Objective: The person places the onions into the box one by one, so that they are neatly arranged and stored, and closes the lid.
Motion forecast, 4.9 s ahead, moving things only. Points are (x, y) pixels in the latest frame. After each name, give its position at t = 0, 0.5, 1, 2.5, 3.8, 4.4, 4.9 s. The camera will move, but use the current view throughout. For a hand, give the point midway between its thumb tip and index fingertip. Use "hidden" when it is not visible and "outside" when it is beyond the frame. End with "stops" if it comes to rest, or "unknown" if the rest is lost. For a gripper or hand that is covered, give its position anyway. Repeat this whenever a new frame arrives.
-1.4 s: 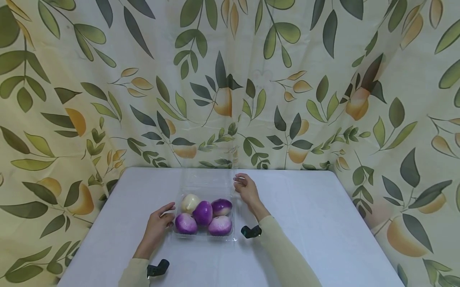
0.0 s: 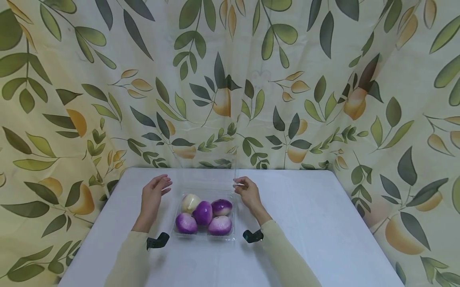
left hand: (175, 177) (178, 163) (181, 160) (179, 175) (177, 191) (178, 195) (181, 198)
right hand: (244, 186) (244, 187) (244, 188) (249, 177) (244, 194) (244, 201) (244, 204)

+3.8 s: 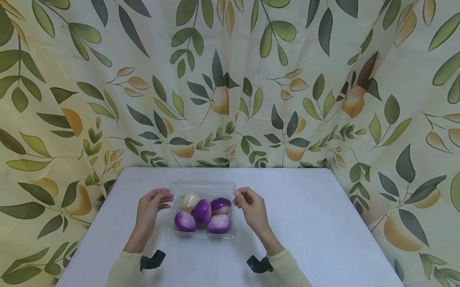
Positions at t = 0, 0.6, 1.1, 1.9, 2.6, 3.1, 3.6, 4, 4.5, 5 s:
clear plastic clamshell box of onions: (203, 210) (203, 205) (205, 202) stops
left hand: (176, 190) (177, 195) (180, 197) (184, 202) (182, 207) (181, 209) (184, 212) stops
right hand: (243, 193) (243, 201) (243, 203) (244, 206) (244, 209) (244, 212) (243, 218) (243, 221) stops

